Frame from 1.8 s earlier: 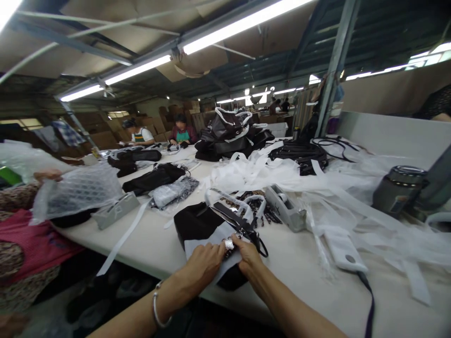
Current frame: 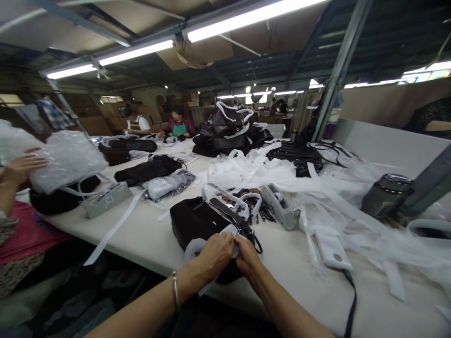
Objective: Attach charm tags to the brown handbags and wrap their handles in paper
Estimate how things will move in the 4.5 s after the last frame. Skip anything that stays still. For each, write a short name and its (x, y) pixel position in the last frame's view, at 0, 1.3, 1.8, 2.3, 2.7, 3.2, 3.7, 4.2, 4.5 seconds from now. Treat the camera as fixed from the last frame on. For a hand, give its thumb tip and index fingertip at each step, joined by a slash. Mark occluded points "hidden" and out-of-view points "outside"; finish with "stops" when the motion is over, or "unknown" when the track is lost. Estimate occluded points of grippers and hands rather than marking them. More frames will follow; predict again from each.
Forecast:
left hand: (227, 247)/(231, 245) (219, 240)/(218, 236) (224, 238)/(221, 234) (225, 244)/(226, 242) (227, 244)/(227, 240) (223, 241)/(225, 241) (228, 248)/(223, 237) (223, 244)/(225, 242) (224, 246)/(225, 241)
right hand: (229, 233)/(232, 233) (224, 232)/(226, 230) (226, 233)/(228, 231) (241, 254)/(235, 237) (229, 243)/(221, 246) (226, 238)/(227, 238) (225, 239)/(228, 237) (232, 242)/(227, 229) (228, 242)/(231, 236)

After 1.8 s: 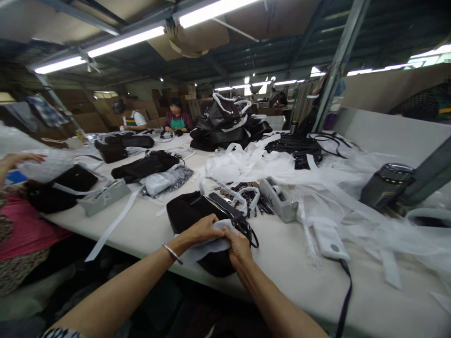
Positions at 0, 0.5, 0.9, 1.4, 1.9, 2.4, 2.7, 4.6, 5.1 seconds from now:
left hand: (221, 232)/(218, 228) (222, 237)/(223, 235) (224, 237)/(224, 233) (220, 235)/(222, 235) (225, 241)/(220, 231) (220, 238)/(222, 236) (221, 240)/(222, 235) (219, 237)/(217, 241) (218, 238)/(217, 241)
right hand: (223, 227)/(225, 225) (238, 247)/(232, 231) (226, 237)/(218, 240) (223, 232)/(224, 232) (222, 233)/(225, 231) (229, 236)/(225, 223) (225, 236)/(228, 230) (292, 187)/(291, 185) (290, 195)/(292, 200)

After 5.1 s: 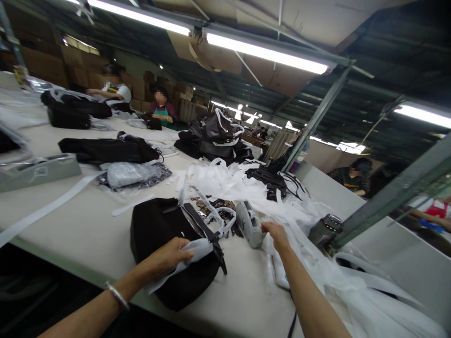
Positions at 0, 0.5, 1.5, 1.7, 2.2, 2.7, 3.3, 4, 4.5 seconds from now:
white wrapping paper sheet: (185, 258) (183, 258) (180, 262) (179, 262) (183, 259) (171, 274) (164, 275) (158, 276) (162, 272)
left hand: (191, 256)/(188, 260) (193, 256)/(192, 260) (192, 255)/(192, 256) (190, 254)/(190, 256) (190, 254)/(190, 257) (195, 256)/(195, 253) (163, 271)/(166, 261) (153, 277)/(167, 264) (152, 277)/(154, 264)
right hand: (264, 223)/(264, 229) (271, 245)/(272, 251) (197, 245)/(205, 246) (198, 244)/(208, 249) (203, 254)/(211, 246) (196, 259)/(190, 239) (186, 264)/(175, 252) (171, 267)/(173, 264) (164, 270)/(164, 259)

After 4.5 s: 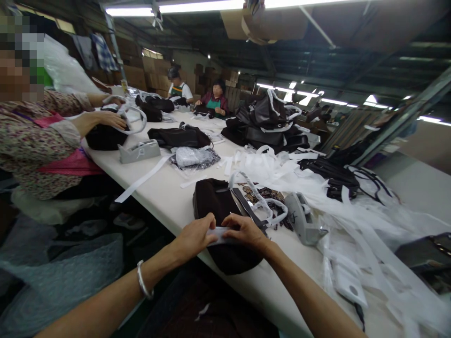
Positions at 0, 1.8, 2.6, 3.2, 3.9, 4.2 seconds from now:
white wrapping paper sheet: (221, 236) (233, 232) (224, 238) (226, 237) (224, 234) (227, 234)
left hand: (215, 237)/(215, 228) (224, 237)/(224, 233) (223, 240)/(228, 225) (224, 239)/(230, 233) (224, 227)/(226, 227) (226, 232)/(227, 228)
right hand: (223, 235)/(222, 227) (312, 235)/(311, 236) (228, 229)/(234, 228) (228, 231)/(237, 233) (230, 248)/(221, 218) (227, 253)/(232, 218)

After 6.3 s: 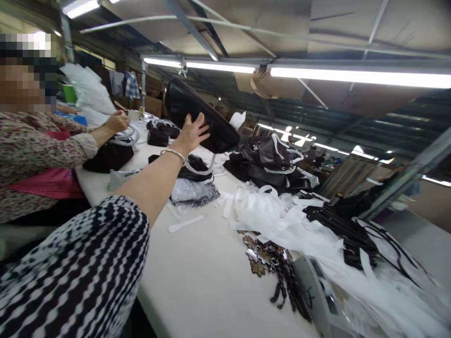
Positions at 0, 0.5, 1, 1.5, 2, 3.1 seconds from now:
dark brown handbag: (201, 116) (180, 151) stops
bunch of leopard-print charm tags: (275, 269) (275, 269) (275, 269) (269, 260) (272, 289) (272, 276)
left hand: (204, 124)/(198, 121) (220, 254)/(218, 239) (233, 281)/(234, 263) (233, 279)/(234, 262) (233, 279)/(235, 261) (228, 275)/(239, 255)

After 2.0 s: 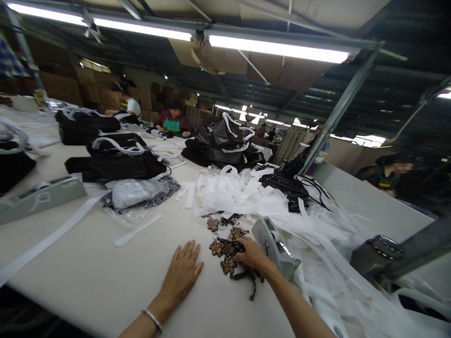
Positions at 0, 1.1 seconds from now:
bunch of leopard-print charm tags: (235, 255) (234, 245)
right hand: (238, 254)/(236, 241) (222, 206)/(225, 207)

